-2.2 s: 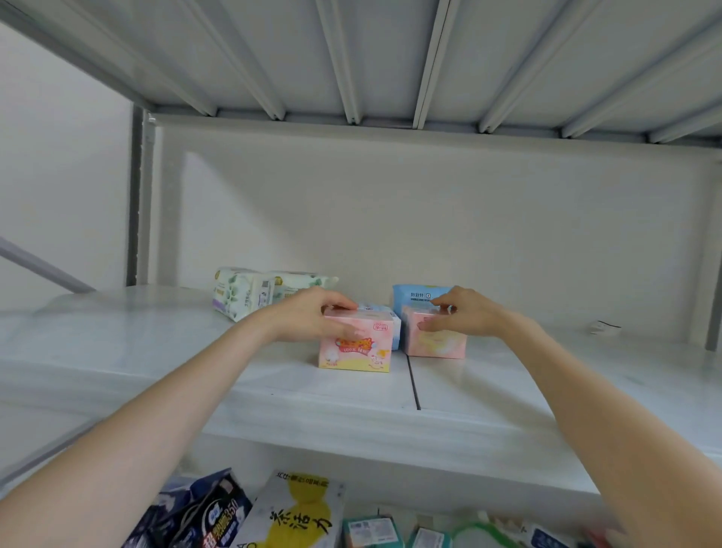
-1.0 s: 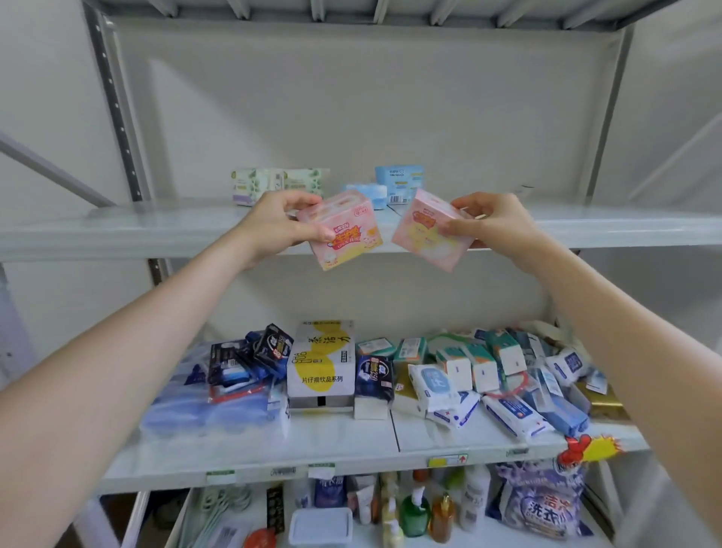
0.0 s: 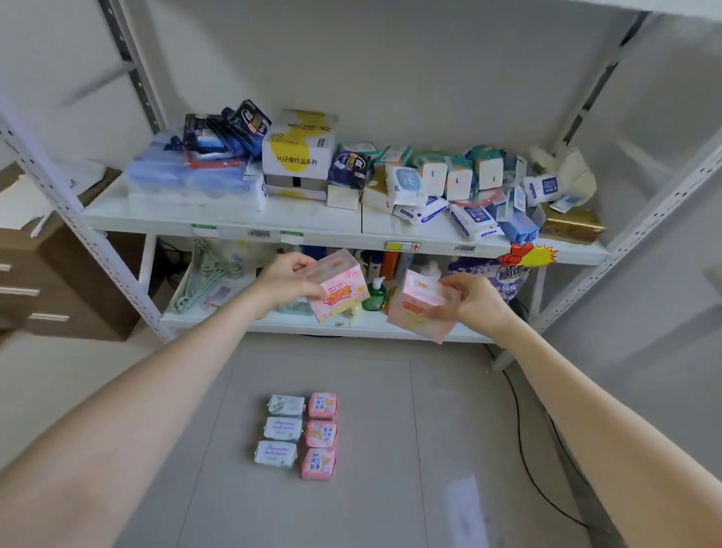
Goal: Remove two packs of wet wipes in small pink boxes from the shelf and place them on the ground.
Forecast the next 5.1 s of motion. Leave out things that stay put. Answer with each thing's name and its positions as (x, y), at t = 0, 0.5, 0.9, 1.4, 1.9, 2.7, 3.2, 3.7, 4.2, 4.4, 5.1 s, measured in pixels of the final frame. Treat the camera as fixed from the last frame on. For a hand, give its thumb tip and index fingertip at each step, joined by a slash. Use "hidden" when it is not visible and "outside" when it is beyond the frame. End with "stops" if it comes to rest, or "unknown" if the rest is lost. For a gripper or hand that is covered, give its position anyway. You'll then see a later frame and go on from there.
small pink wipes box: (336, 285) (359, 371) (354, 368) (356, 386) (353, 396) stops
small pink wipes box: (424, 306) (424, 399) (400, 403) (382, 416) (368, 421) (356, 420) stops
left hand: (328, 296)/(320, 269) (351, 385)/(347, 356) (350, 386)/(345, 364) (353, 399)/(350, 382) (350, 405)/(351, 390) (347, 405)/(349, 396) (348, 405)/(349, 396) (339, 409)/(340, 391) (332, 412)/(331, 391) (333, 404)/(332, 381) (340, 288)/(340, 254)
right hand: (425, 312)/(438, 286) (421, 407)/(433, 383) (399, 417)/(411, 398) (384, 432)/(389, 412) (370, 434)/(374, 415) (355, 428)/(367, 406) (353, 425)/(361, 406) (361, 428)/(369, 409) (362, 420)/(370, 399) (364, 406)/(373, 384) (383, 279)/(397, 251)

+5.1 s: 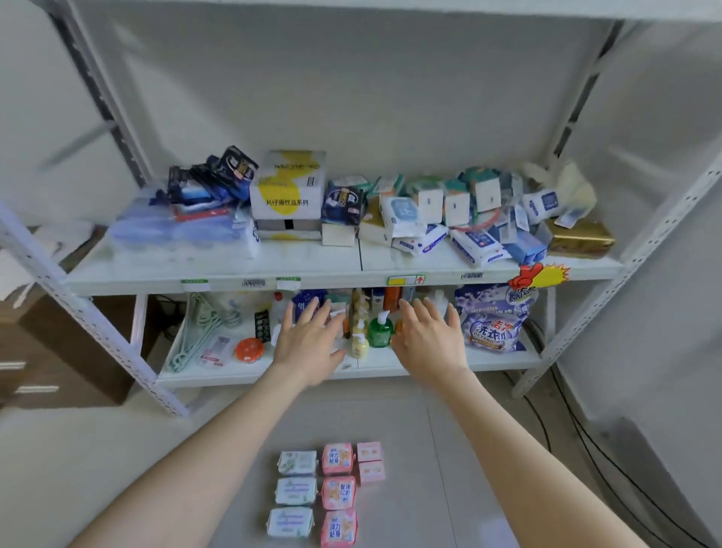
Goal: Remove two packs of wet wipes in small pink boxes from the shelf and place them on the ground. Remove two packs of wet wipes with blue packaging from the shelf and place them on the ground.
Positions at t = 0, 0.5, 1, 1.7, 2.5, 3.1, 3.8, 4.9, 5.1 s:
left hand: (346, 344)/(343, 305) (345, 150)/(335, 89) outside outside outside outside outside outside outside
right hand: (393, 329)/(405, 296) (422, 136)/(437, 81) outside outside outside outside outside outside outside

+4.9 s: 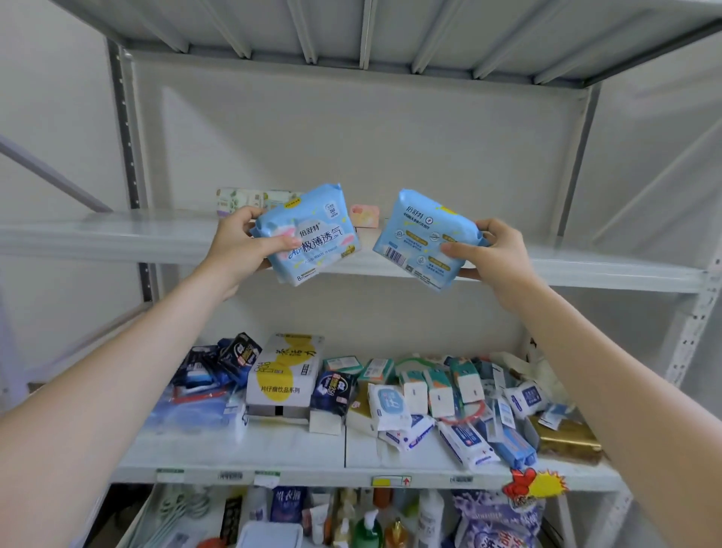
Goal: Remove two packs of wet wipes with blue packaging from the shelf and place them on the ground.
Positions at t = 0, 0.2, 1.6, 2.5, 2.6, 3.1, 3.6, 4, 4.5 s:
blue wipes pack: (309, 234) (338, 292) outside outside outside outside outside stops
blue wipes pack: (426, 240) (471, 300) outside outside outside outside outside stops
left hand: (299, 244)/(279, 225) (326, 302)/(302, 279) outside outside outside outside outside outside outside
right hand: (441, 249)/(460, 234) (482, 308)/(500, 286) outside outside outside outside outside outside outside

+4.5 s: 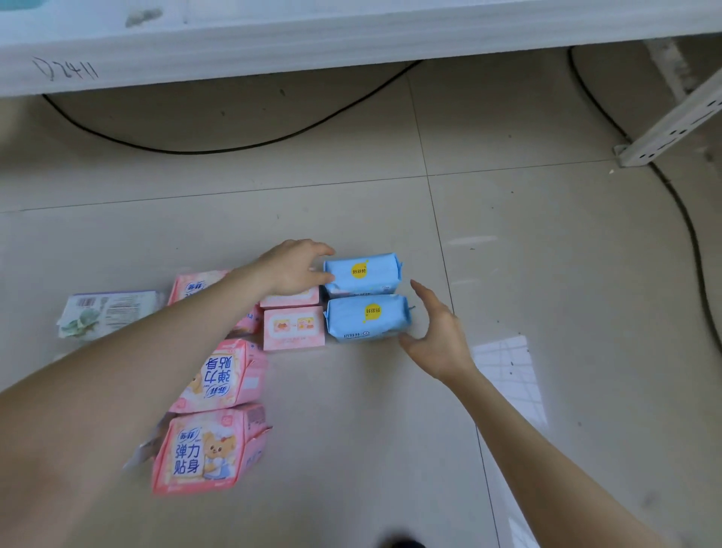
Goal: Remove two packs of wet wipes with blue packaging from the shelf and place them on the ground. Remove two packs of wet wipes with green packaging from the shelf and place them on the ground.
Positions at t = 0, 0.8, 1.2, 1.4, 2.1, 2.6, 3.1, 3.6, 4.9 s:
left hand: (330, 275)/(330, 249) outside/(25, 278) unknown
right hand: (398, 333)/(415, 282) (477, 512)/(488, 242) unknown

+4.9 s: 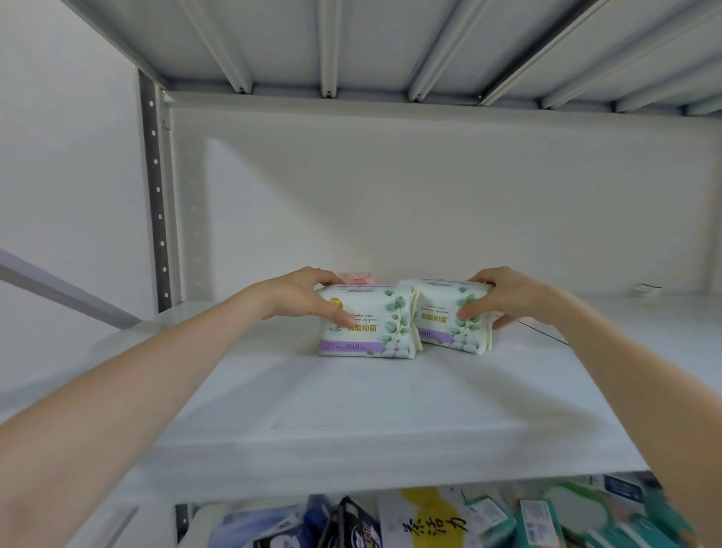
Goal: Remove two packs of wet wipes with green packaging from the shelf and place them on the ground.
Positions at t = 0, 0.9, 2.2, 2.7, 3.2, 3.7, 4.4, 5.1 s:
pale green wipes pack: (368, 321) (501, 392) hidden hidden hidden hidden hidden hidden
pale green wipes pack: (449, 315) (695, 345) hidden hidden hidden hidden hidden hidden
left hand: (353, 320)/(351, 291) (504, 458)/(401, 366) unknown
right hand: (460, 320)/(463, 296) (718, 378)/(700, 322) unknown

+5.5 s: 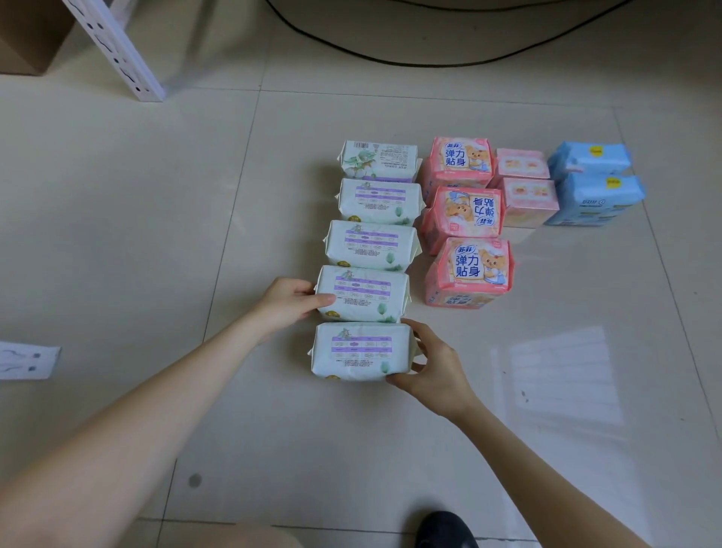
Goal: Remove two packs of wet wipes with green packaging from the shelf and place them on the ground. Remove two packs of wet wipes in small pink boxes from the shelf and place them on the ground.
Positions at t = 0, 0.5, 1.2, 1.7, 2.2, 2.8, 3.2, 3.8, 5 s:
pale green wipes pack: (362, 350) (361, 353) (384, 325) (384, 325) hidden hidden hidden hidden hidden
left hand: (331, 300)/(324, 301) (319, 297)/(322, 297) (226, 310)/(236, 221) unknown
right hand: (385, 373)/(397, 321) (393, 375)/(407, 320) (529, 352)/(518, 211) unknown

